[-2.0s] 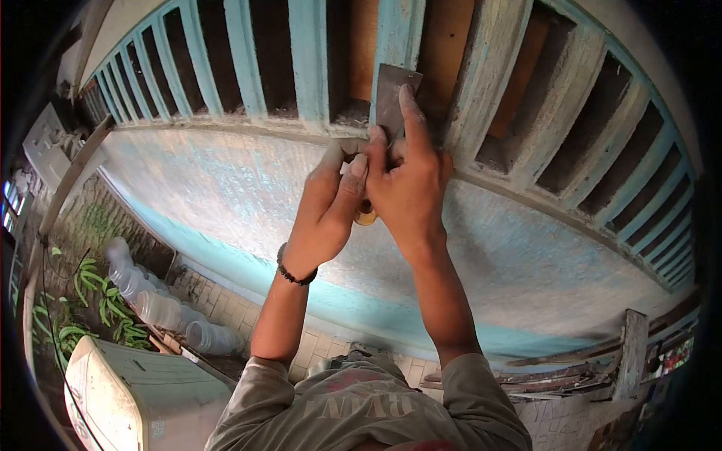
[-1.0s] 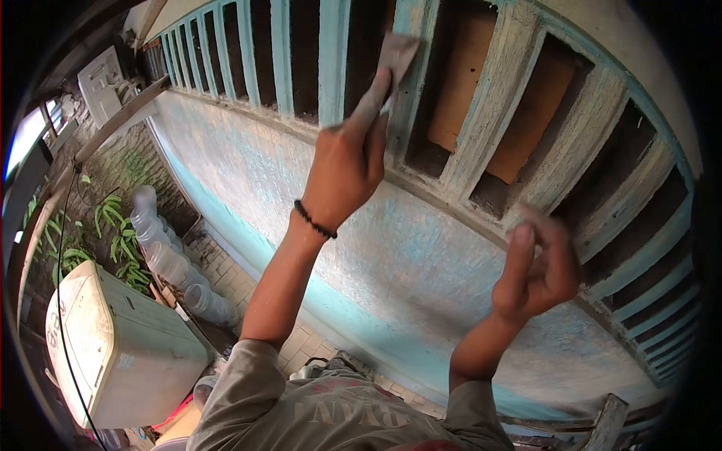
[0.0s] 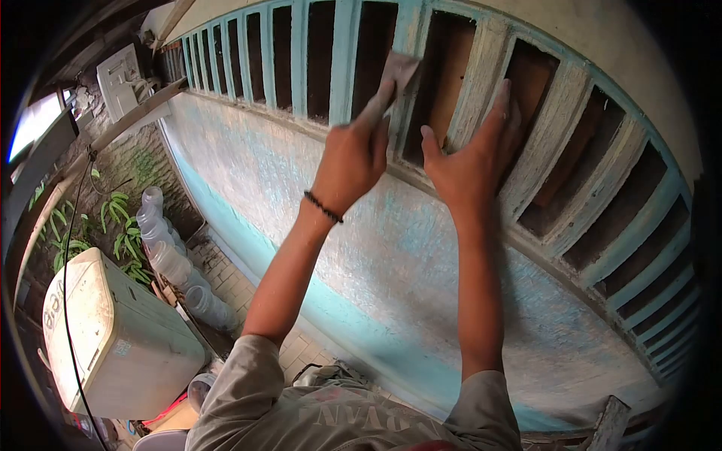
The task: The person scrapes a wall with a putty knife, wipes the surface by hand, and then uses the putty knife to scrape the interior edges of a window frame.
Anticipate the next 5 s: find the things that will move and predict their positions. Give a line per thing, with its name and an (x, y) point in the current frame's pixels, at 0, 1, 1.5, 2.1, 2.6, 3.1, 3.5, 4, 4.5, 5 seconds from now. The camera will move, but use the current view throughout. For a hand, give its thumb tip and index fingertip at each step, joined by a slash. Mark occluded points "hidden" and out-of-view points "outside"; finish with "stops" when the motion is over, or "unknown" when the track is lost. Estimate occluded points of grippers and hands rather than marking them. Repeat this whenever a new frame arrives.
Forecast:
metal putty knife with yellow handle: (386, 94) (387, 78) (400, 42) (391, 43) (384, 40) (387, 43) (391, 48) (399, 33) (390, 31) (392, 32)
left hand: (382, 127)/(387, 82) (381, 112)/(385, 66) (393, 73)/(405, 30) (384, 78)/(393, 35) (380, 62)/(392, 25) (384, 71)/(390, 31) (385, 73)/(393, 35) (394, 64)/(402, 22) (386, 50)/(397, 16) (387, 54)/(398, 17)
right hand: (431, 127)/(508, 79) (447, 133)/(499, 90) stops

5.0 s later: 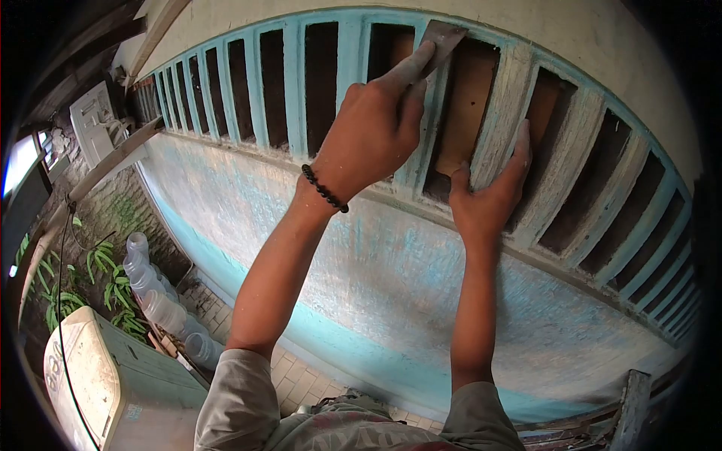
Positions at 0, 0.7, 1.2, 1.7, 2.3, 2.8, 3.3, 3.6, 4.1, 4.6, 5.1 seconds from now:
metal putty knife with yellow handle: (422, 62) (427, 107) (391, 146) (382, 143) (411, 126) (378, 146) (380, 149) (384, 114) (386, 106) (383, 110) (382, 131)
left hand: (420, 89)/(426, 44) (421, 147)/(429, 87) (387, 179)/(389, 133) (374, 175)/(380, 131) (393, 171)/(412, 116) (363, 188)/(378, 141) (373, 197)/(380, 145) (371, 156)/(386, 105) (375, 153)/(389, 98) (375, 158)/(387, 98) (374, 173)/(385, 118)

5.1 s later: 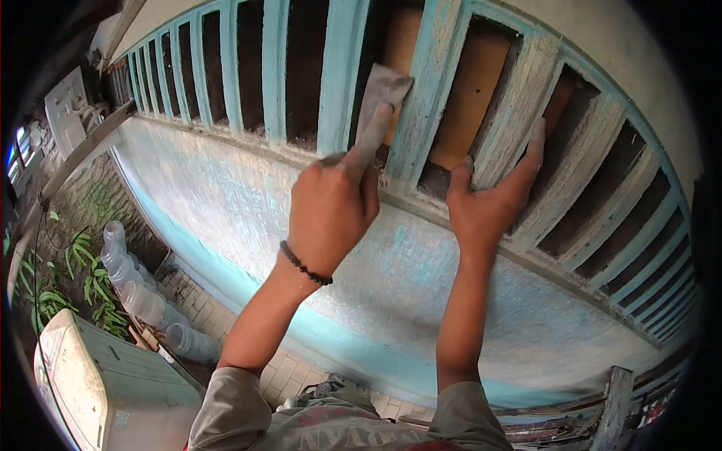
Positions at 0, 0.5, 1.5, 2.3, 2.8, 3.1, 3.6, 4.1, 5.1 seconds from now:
metal putty knife with yellow handle: (377, 116) (381, 84) (383, 82) (387, 69) (388, 69) (400, 41) (414, 65) (423, 90) (416, 45)
left hand: (364, 164)/(382, 101) (369, 131)/(391, 72) (369, 125)/(397, 66) (378, 116)/(398, 57) (380, 117)/(396, 57) (390, 89)/(413, 24) (401, 112)/(415, 59) (410, 135)/(424, 88) (396, 81)/(413, 38)

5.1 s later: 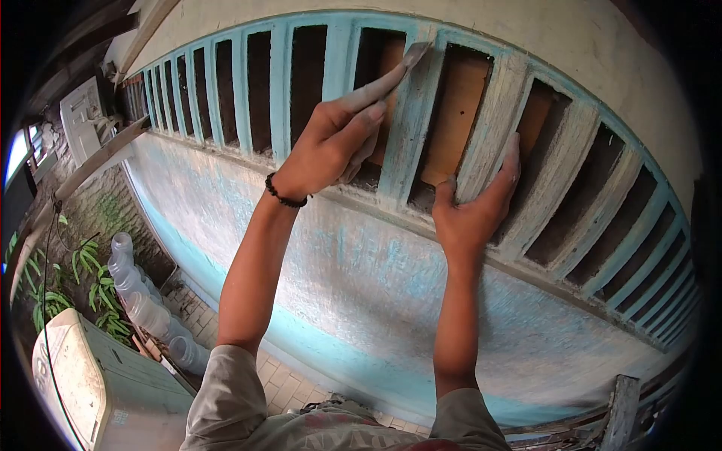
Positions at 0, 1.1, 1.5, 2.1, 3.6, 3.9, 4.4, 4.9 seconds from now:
metal putty knife with yellow handle: (396, 77) (408, 120) (404, 95) (395, 122) (358, 195) (382, 132) (376, 180) (380, 191)
left hand: (379, 110)/(395, 70) (393, 156)/(414, 109) (391, 131)/(408, 89) (382, 161)/(397, 120) (342, 225)/(358, 191) (359, 163)/(373, 130) (354, 210)/(370, 177) (362, 222)/(376, 187)
right hand: (454, 183)/(515, 135) (454, 183)/(514, 138) (453, 183)/(513, 136) (454, 181)/(514, 139) (454, 182)/(512, 136) (475, 187)/(513, 134) (454, 189)/(512, 139) (450, 188)/(511, 137)

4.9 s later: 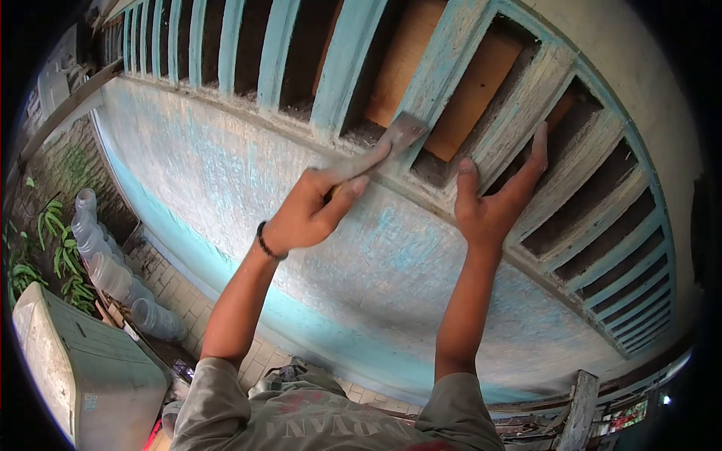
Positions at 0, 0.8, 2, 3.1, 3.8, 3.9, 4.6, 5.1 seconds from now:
metal putty knife with yellow handle: (387, 151) (379, 152) (375, 177) (380, 153) (379, 164) (391, 140) (391, 141) (395, 129)
left hand: (362, 185)/(382, 146) (354, 190)/(376, 150) (358, 209)/(373, 170) (360, 195)/(381, 146) (360, 197)/(380, 154) (368, 179)/(389, 135) (369, 175)/(388, 135) (372, 163)/(394, 120)

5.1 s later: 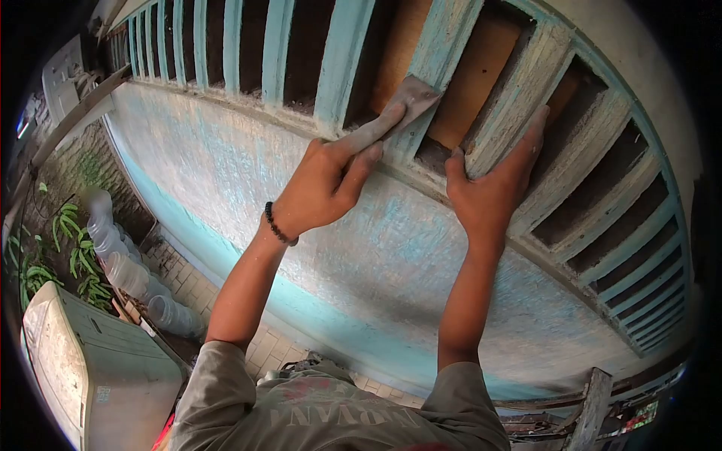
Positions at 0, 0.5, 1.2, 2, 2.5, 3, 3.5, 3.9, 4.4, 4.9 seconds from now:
metal putty knife with yellow handle: (394, 117) (372, 137) (363, 130) (355, 160) (354, 162) (361, 158) (375, 176) (378, 163) (373, 169) (373, 179)
left hand: (373, 152)/(393, 108) (352, 172)/(371, 132) (345, 175)/(365, 125) (341, 202)/(358, 151) (339, 205)/(356, 159) (348, 199)/(366, 151) (362, 207)/(373, 171) (360, 196)/(374, 158) (353, 203)/(369, 168) (355, 212)/(367, 180)

